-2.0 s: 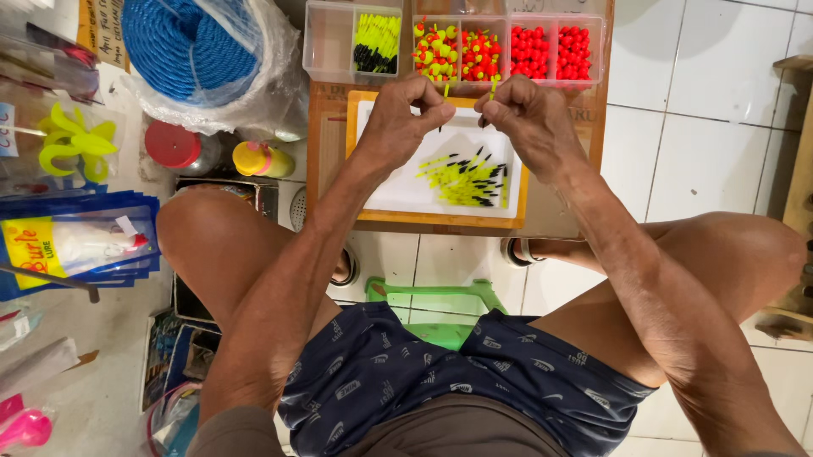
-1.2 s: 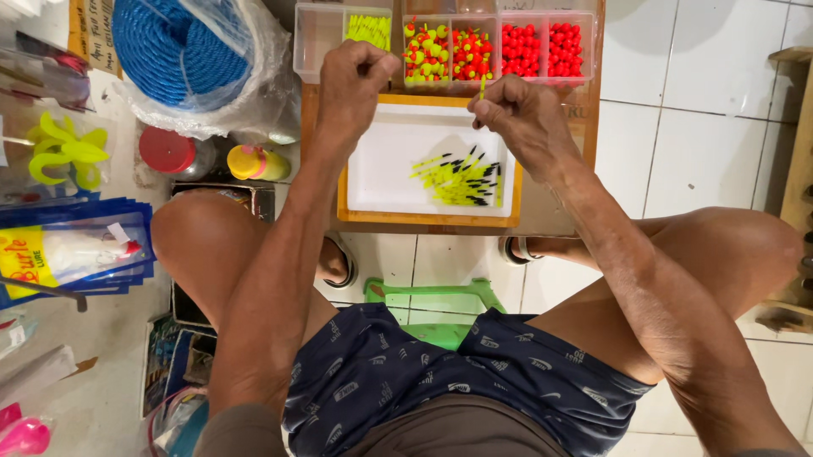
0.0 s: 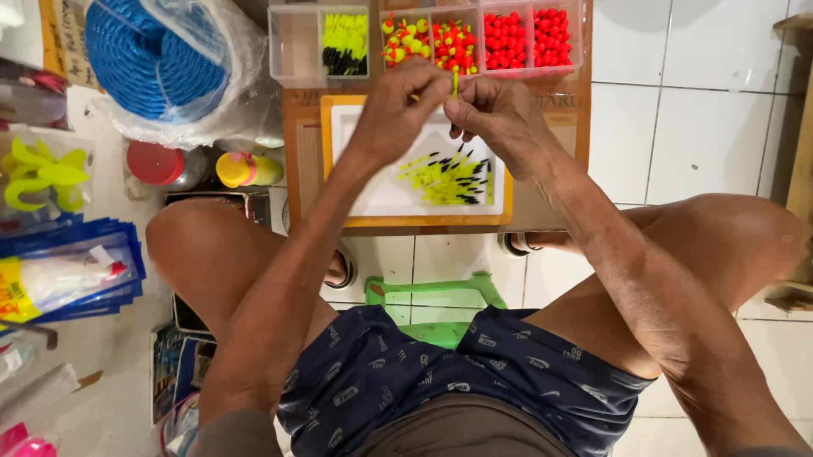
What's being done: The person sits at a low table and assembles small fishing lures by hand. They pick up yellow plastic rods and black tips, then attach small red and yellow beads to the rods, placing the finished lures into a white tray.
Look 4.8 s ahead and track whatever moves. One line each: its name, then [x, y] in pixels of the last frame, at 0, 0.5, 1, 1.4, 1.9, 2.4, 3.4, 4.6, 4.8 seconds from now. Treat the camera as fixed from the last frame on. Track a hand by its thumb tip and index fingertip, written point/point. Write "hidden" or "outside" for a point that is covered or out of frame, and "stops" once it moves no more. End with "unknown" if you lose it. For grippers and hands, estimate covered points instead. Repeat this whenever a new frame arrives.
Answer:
yellow rod with black tip: [455, 94] [368, 75] [363, 58] [363, 55] [379, 72] [350, 50] hidden hidden hidden
yellow rod with black tip: hidden hidden hidden hidden [446, 115] [457, 107] [474, 96] [473, 89] [467, 95]
left hand: [449, 85]/[438, 109] [360, 43]/[363, 62] [365, 58]/[381, 55] [369, 63]/[373, 50] [389, 75]/[371, 86] [354, 48]/[342, 65] [360, 41]/[344, 42] [444, 179]/[433, 157] [443, 189]/[442, 152]
right hand: [445, 106]/[454, 118] [425, 161]/[425, 148] [443, 150]/[438, 152] [444, 155]/[438, 159] [432, 130]/[445, 132] [455, 104]/[447, 125] [464, 100]/[481, 110] [460, 96]/[485, 111] [456, 101]/[482, 114]

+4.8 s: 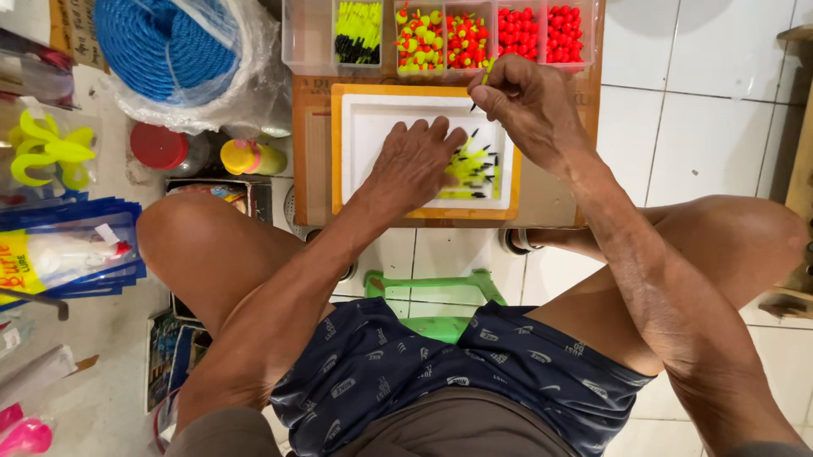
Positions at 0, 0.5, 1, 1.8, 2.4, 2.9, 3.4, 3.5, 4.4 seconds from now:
yellow rod with black tip: [483, 84] [485, 83] [488, 87] [459, 95] [410, 64] [402, 53] [426, 80] [429, 86] [435, 82]
yellow rod with black tip: hidden hidden hidden hidden hidden hidden [474, 107] [484, 101] [504, 84]
left hand: [451, 180]/[452, 143] [464, 192]/[468, 161] [463, 155]/[463, 137] [463, 105]/[466, 97] [417, 62]/[407, 76] [410, 54]/[405, 63] [434, 84]/[436, 97] [436, 80]/[446, 94] [440, 91]/[441, 94]
right hand: [472, 89]/[497, 103] [474, 87]/[500, 104] [475, 93]/[498, 104] [449, 105]/[467, 129] [460, 172]/[462, 176] [459, 146]/[468, 149] [471, 122]/[462, 118] [473, 115]/[482, 118] [481, 91]/[499, 95]

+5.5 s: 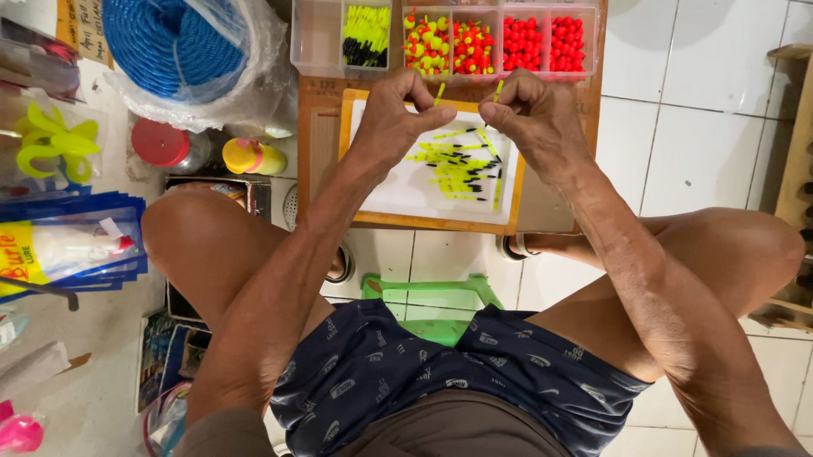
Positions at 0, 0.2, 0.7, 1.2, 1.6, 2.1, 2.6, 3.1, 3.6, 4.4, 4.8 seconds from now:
yellow rod with black tip: [437, 100] [454, 114] [435, 97] [435, 95] [442, 98] [442, 104] [442, 102] [375, 30] hidden hidden hidden
yellow rod with black tip: [494, 102] [497, 98] [490, 104] [493, 102] [490, 105] [490, 105] [492, 99] [496, 98] [488, 97] [439, 72] [415, 59]
left hand: [455, 114]/[419, 113] [464, 123]/[446, 128] [451, 108]/[417, 111] [449, 106]/[422, 113] [451, 100]/[440, 117] [457, 113]/[426, 117] [454, 109]/[428, 116] [377, 29]/[369, 37] [450, 57]/[452, 66] [442, 66]/[446, 74] [424, 52]/[425, 54]
right hand: [479, 105]/[500, 118] [479, 109]/[508, 116] [475, 109]/[493, 128] [481, 105]/[502, 123] [472, 114]/[499, 124] [471, 117]/[499, 121] [473, 111]/[502, 114] [483, 103]/[497, 111] [471, 106]/[482, 115] [462, 176]/[460, 153] [462, 165]/[459, 156]

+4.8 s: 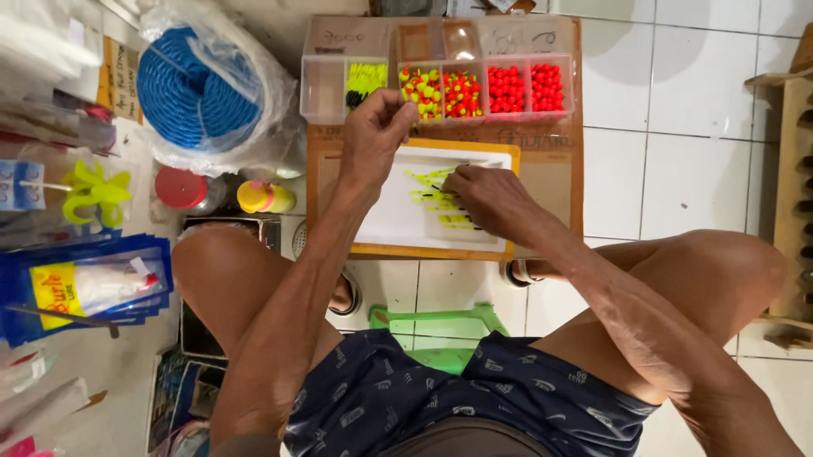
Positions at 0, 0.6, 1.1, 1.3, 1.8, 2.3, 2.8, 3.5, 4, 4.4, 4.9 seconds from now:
yellow rod with black tip: [406, 112] [408, 121] [415, 129] [416, 129] [439, 152] [428, 143] [432, 147] [414, 130] [407, 130] [373, 83] hidden
yellow rod with black tip: hidden hidden [454, 171] [460, 162] [472, 151] [475, 147] [470, 150] [476, 143] [472, 149] stops
left hand: [414, 105]/[416, 106] [417, 120]/[398, 127] [423, 123]/[412, 135] [424, 116]/[422, 127] [452, 154]/[438, 157] [445, 137]/[428, 144] [447, 145]/[433, 148] [427, 123]/[413, 132] [421, 122]/[410, 129] [370, 72]/[376, 78] [382, 58]/[380, 62]
right hand: [456, 200]/[452, 192] [463, 185]/[460, 180] [457, 177]/[459, 184] [454, 169]/[452, 172] [458, 160]/[466, 172] [463, 156]/[476, 159] [460, 160]/[472, 164] [467, 150]/[481, 154] [460, 158]/[475, 158] [462, 148]/[472, 158] [461, 151]/[473, 163]

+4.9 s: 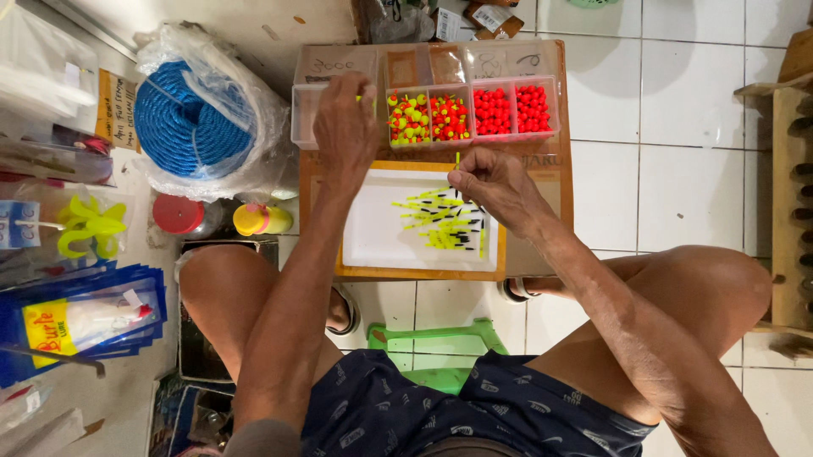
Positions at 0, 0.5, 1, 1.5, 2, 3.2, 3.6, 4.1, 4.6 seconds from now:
yellow rod with black tip: [457, 173] [445, 170] [406, 141] [405, 148] [404, 148] [400, 142] [398, 161] [415, 154] [416, 155]
left hand: [370, 85]/[368, 89] [448, 171]/[455, 173] [412, 136]/[417, 136] [411, 139]/[413, 136] [410, 146]/[417, 139] [411, 141]/[397, 144] [422, 151]/[415, 158] [431, 159]/[415, 163] [433, 160]/[416, 167]
right hand: [448, 175]/[461, 185] [438, 177]/[454, 197] [454, 190]/[452, 195] [467, 197]/[458, 193] [447, 194]/[448, 196] [441, 204]/[445, 201] [444, 181]/[454, 192] [440, 190]/[452, 195] [445, 182]/[458, 184]

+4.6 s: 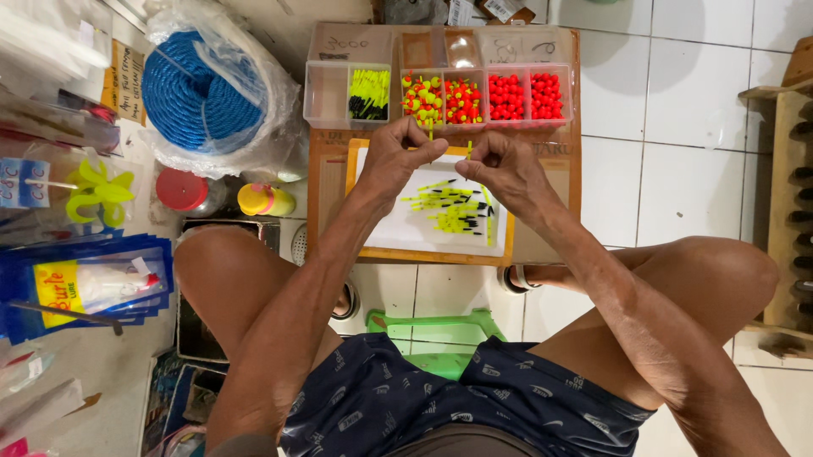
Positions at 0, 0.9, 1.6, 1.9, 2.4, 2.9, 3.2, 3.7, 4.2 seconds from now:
yellow rod with black tip: [431, 137] [382, 102] hidden hidden hidden hidden hidden hidden hidden
left hand: [447, 143]/[430, 149] [387, 99]/[386, 111] [381, 97]/[368, 90] [385, 86]/[381, 86] [448, 161]/[447, 162] [457, 152]/[467, 155] [456, 151]/[462, 155] [380, 129]/[390, 118] [376, 126]/[379, 111]
right hand: [458, 165]/[470, 168] [462, 163]/[476, 173] [462, 161]/[482, 170] [468, 154]/[480, 168] [464, 155]/[474, 174] [452, 169]/[469, 180] [450, 172]/[463, 185] stops

